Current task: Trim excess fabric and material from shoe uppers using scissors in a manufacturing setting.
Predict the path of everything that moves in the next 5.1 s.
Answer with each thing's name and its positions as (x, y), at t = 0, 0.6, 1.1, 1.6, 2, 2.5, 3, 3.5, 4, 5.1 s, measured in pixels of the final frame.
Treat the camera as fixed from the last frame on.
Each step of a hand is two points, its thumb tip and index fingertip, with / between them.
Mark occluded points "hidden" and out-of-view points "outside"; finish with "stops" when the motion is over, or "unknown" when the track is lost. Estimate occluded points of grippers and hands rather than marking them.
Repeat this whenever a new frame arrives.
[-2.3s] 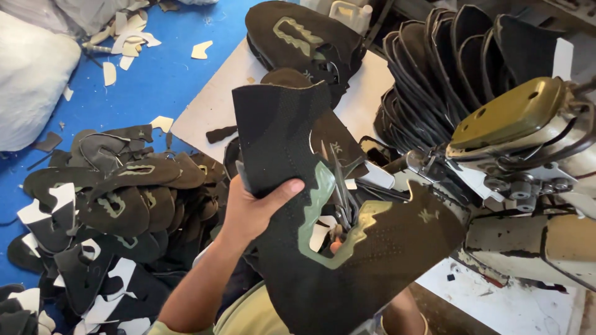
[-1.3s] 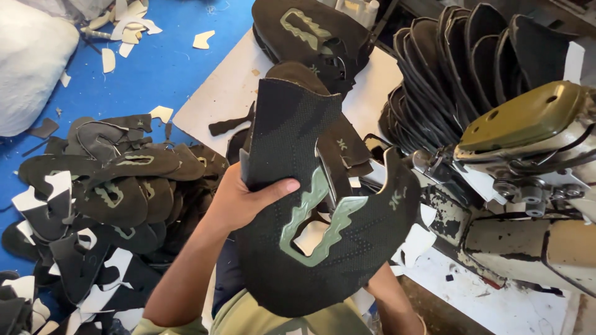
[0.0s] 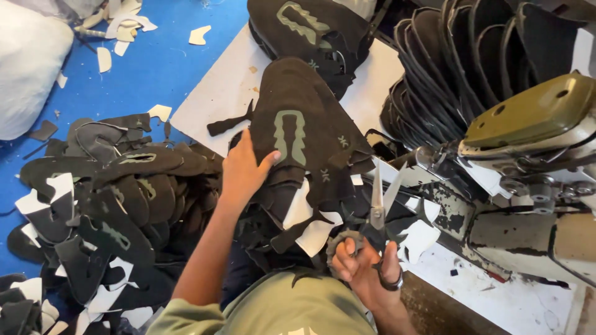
metal scissors: (377, 221) (360, 235) (381, 238) (405, 241) (353, 279) (337, 213) (338, 210) (344, 211) (333, 221) (335, 246)
black shoe upper with green trim: (300, 135) (292, 133) (298, 147) (278, 144) (273, 146) (284, 150) (289, 150) (291, 154) (287, 154) (309, 170)
left hand: (274, 153)/(240, 128) (262, 161)/(267, 149) (275, 171)/(280, 153) (261, 174)/(270, 156) (285, 190)/(279, 163) (306, 208)/(304, 188) (306, 204)/(306, 189) (312, 209)/(312, 196) (296, 200)/(297, 186) (285, 187)/(285, 162)
right hand: (389, 241)/(351, 253) (347, 263)/(345, 267) unknown

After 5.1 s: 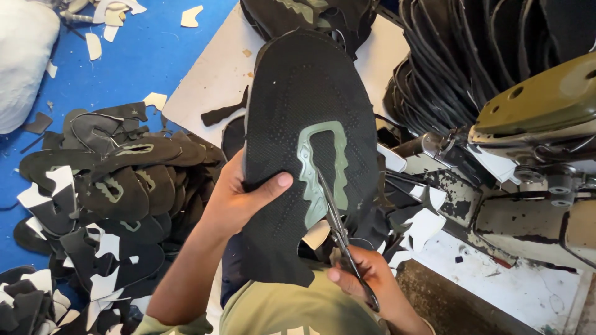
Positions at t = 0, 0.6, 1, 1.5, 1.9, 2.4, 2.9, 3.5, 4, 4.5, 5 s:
metal scissors: (340, 234) (341, 232) (341, 234) (349, 217) (357, 211) (351, 232) (344, 228) (347, 227) (356, 215) (352, 227) (354, 214)
black shoe upper with green trim: (312, 163) (320, 177) (331, 187) (331, 180) (333, 184) (333, 187) (327, 202) (327, 197) (341, 193) (339, 207) (339, 202)
left hand: (286, 179)/(286, 151) (300, 199)/(305, 173) (306, 204)/(309, 176) (310, 202)/(311, 178) (319, 199)/(313, 157) (316, 200)/(318, 157) (315, 211)/(323, 165) (316, 207)/(319, 164) (326, 203)/(323, 169) (324, 205)/(320, 181) (318, 196)/(319, 157)
right hand: (332, 273)/(343, 276) (332, 272)/(332, 266) (333, 275)/(335, 266) (333, 265)/(334, 265) (339, 265)/(320, 228) (338, 272)/(342, 271) (348, 279)/(333, 261) (338, 265)/(328, 246) (341, 266)/(327, 238) (342, 273)/(326, 231) (352, 260)/(333, 221)

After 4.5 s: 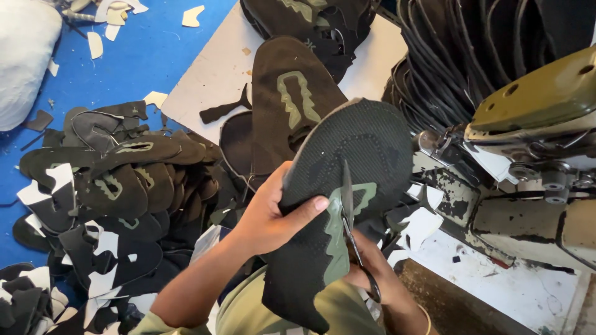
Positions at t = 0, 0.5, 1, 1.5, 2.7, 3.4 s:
metal scissors: (349, 226) (352, 213) (357, 205) (350, 179) (336, 200) (343, 198)
black shoe upper with green trim: (335, 205) (336, 199) (350, 190) (344, 188) (336, 199) (347, 194)
left hand: (321, 203)/(317, 180) (315, 193)/(316, 155) (308, 183)/(307, 138) (317, 200)/(310, 149) (297, 196)/(296, 160) (308, 207)/(306, 172)
right hand: (339, 271)/(324, 231) (349, 258)/(331, 221) (366, 245)/(338, 202) (341, 269)/(328, 244) (331, 256)/(331, 230) (346, 266)/(340, 242)

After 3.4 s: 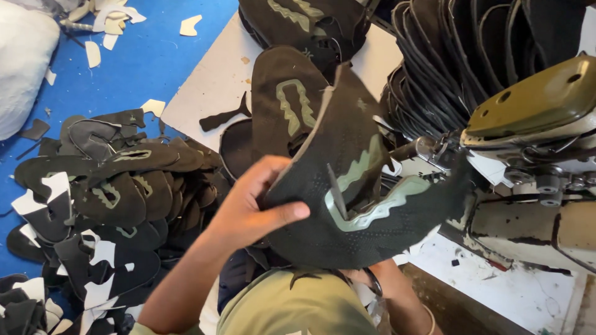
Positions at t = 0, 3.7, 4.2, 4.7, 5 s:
metal scissors: (340, 203) hidden hidden hidden (354, 210)
black shoe upper with green trim: (345, 200) (327, 208) (319, 198) (328, 209) (330, 210)
left hand: (306, 213)/(304, 179) (317, 204)/(319, 186) (290, 179)/(294, 165) (313, 197)/(313, 188) (314, 189)/(312, 174)

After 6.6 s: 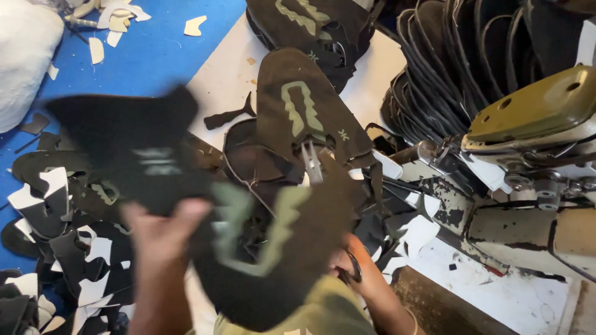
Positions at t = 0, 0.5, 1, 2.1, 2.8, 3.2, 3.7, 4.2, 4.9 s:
metal scissors: (319, 186) (331, 225) (337, 221) (341, 207) (345, 199) (353, 206) (346, 206) (348, 231) (337, 232)
black shoe upper with green trim: (228, 219) (159, 196) stops
black shoe upper with green trim: (305, 112) (305, 112) (315, 109) (294, 141) (297, 144) (307, 151) (304, 152) (321, 164) (279, 141)
left hand: (202, 200)/(182, 170) (104, 188)/(65, 184) (301, 124)/(269, 80) (304, 193)/(302, 173) (307, 197)/(307, 179) (310, 192)/(309, 174) (305, 189)/(306, 172) (303, 190)/(301, 171) (279, 176)/(274, 160)
right hand: (332, 261)/(322, 249) (333, 255)/(333, 262) (338, 259)/(335, 261) (338, 276)/(329, 244) (337, 260)/(336, 229) (333, 275)/(327, 246) (338, 268)/(337, 248) (336, 259)/(313, 237) (335, 284)/(325, 273)

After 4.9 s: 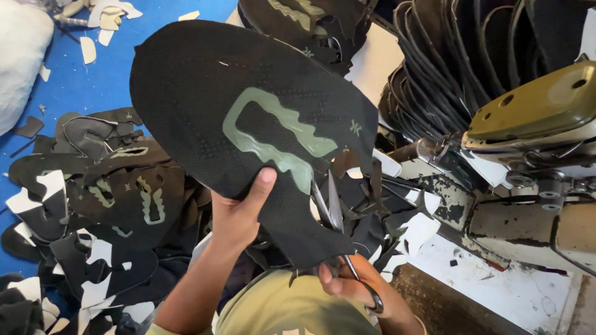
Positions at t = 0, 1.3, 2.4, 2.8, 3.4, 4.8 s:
black shoe upper with green trim: (270, 140) (304, 168) (313, 193) (313, 192) (316, 186) (312, 205)
left hand: (273, 175)/(268, 157) (280, 179)/(278, 156) (300, 201)/(302, 172) (299, 199)/(297, 170) (297, 187)/(295, 166) (299, 198)/(301, 173)
right hand: (334, 281)/(324, 271) (328, 273)/(339, 273) (330, 275)/(332, 264) (330, 269)/(332, 265) (323, 269)/(329, 275) (326, 273)/(326, 252)

